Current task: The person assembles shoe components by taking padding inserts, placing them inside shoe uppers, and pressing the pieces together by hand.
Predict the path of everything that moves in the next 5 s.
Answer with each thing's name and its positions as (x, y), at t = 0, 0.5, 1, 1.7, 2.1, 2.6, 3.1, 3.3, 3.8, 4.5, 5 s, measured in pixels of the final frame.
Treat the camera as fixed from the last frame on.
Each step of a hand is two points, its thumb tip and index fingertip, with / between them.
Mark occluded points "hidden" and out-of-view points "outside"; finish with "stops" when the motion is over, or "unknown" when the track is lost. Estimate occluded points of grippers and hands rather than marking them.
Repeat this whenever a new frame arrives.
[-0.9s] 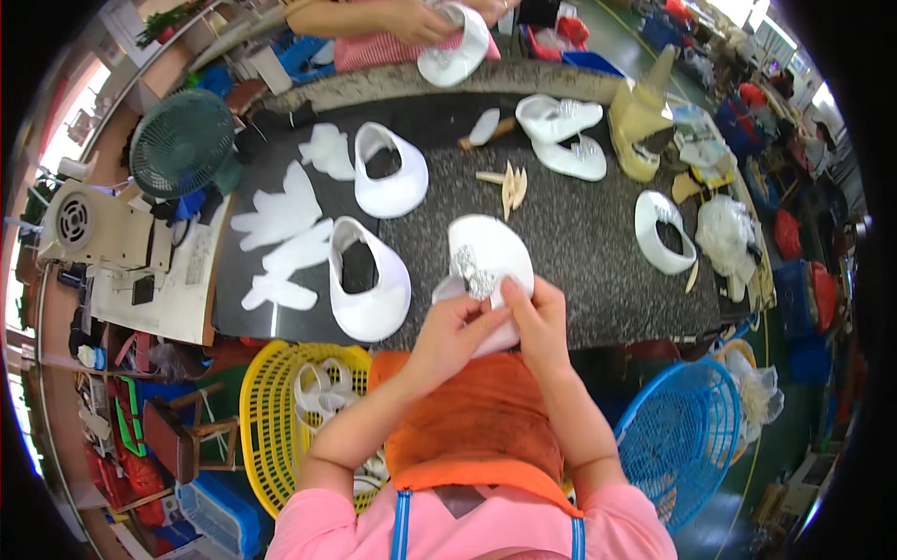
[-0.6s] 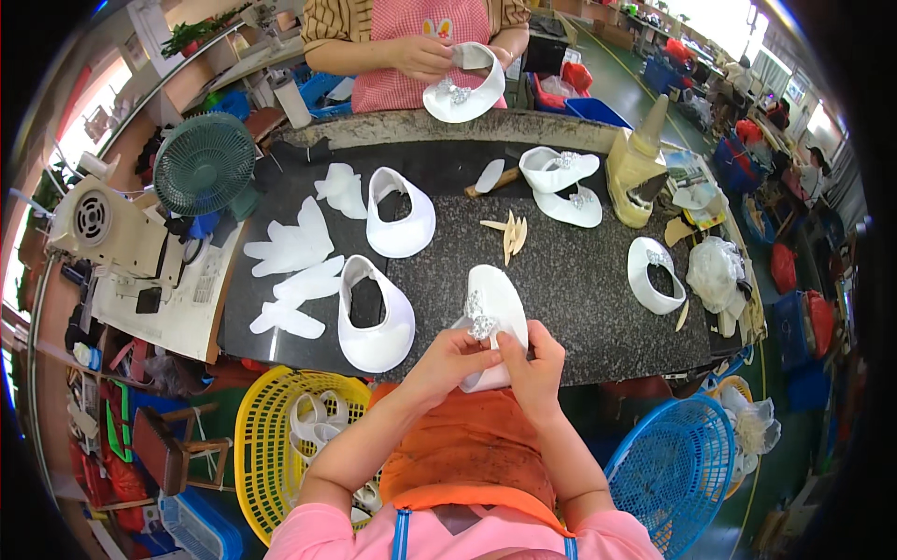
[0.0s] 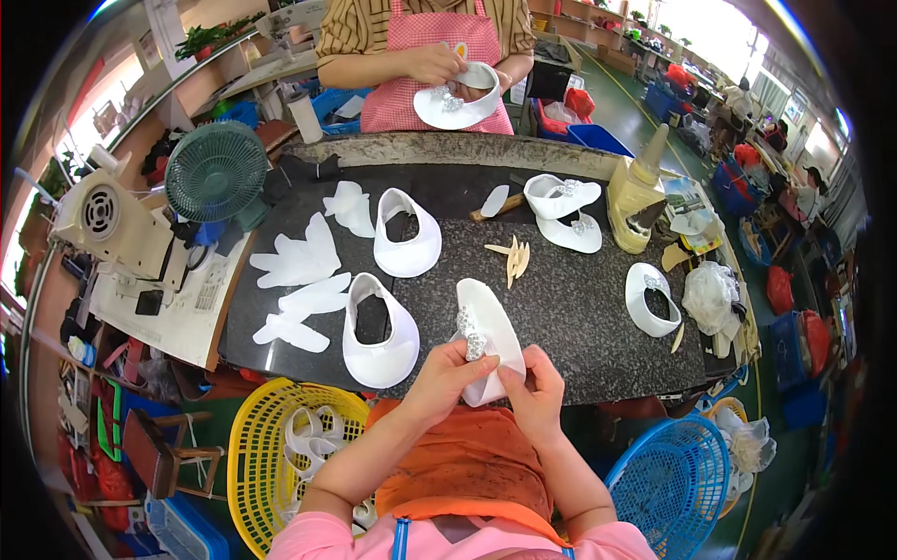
white shoe upper with silver bow: (486, 340) (492, 328) (489, 330) (492, 330) (502, 337) (499, 336) (508, 336) (502, 333) (498, 348) (503, 358) (509, 359)
left hand: (492, 361)/(496, 354) (488, 391)/(501, 350) (483, 407)/(499, 366) (489, 397)/(502, 363) (494, 404)/(503, 364) (507, 406)/(510, 362) (510, 411)/(515, 360) (507, 410)/(509, 371) (506, 408)/(501, 398) (512, 407)/(519, 395) (517, 413)/(509, 411)
right hand: (502, 369)/(507, 363) (511, 383)/(497, 366) (517, 383)/(516, 375) (523, 383)/(522, 377) (530, 386)/(532, 378) (538, 390)/(526, 361) (540, 387)/(527, 363) (538, 371)/(528, 354) (516, 364)/(510, 374) (520, 378)/(516, 390) (527, 346)/(525, 367)

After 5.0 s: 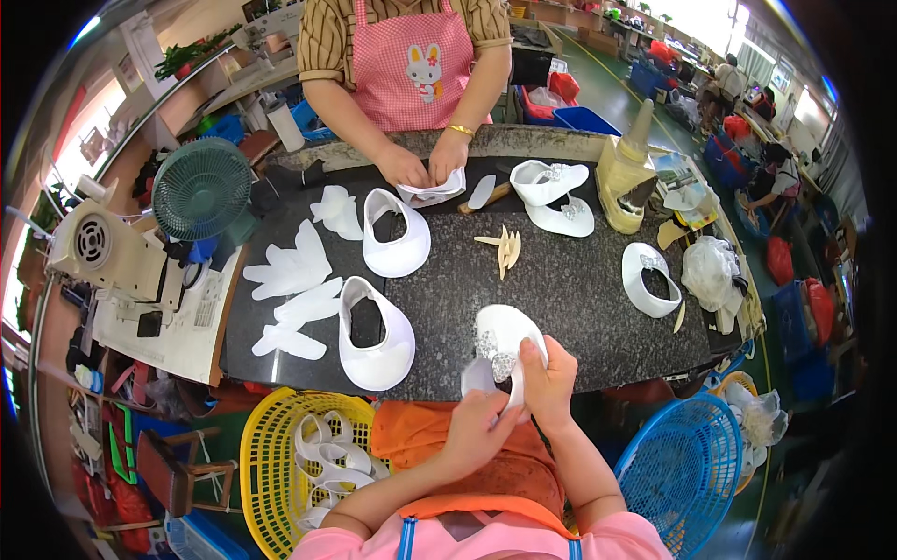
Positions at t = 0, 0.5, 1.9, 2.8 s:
white shoe upper with silver bow: (506, 353) (501, 336) (487, 346) (477, 346)
left hand: (519, 407)/(510, 405) (431, 354)/(433, 329) (491, 371)/(496, 360) (405, 355)/(439, 343)
right hand: (524, 339)/(524, 360) (557, 291)/(529, 307) (503, 356)/(513, 360) (518, 342)/(502, 342)

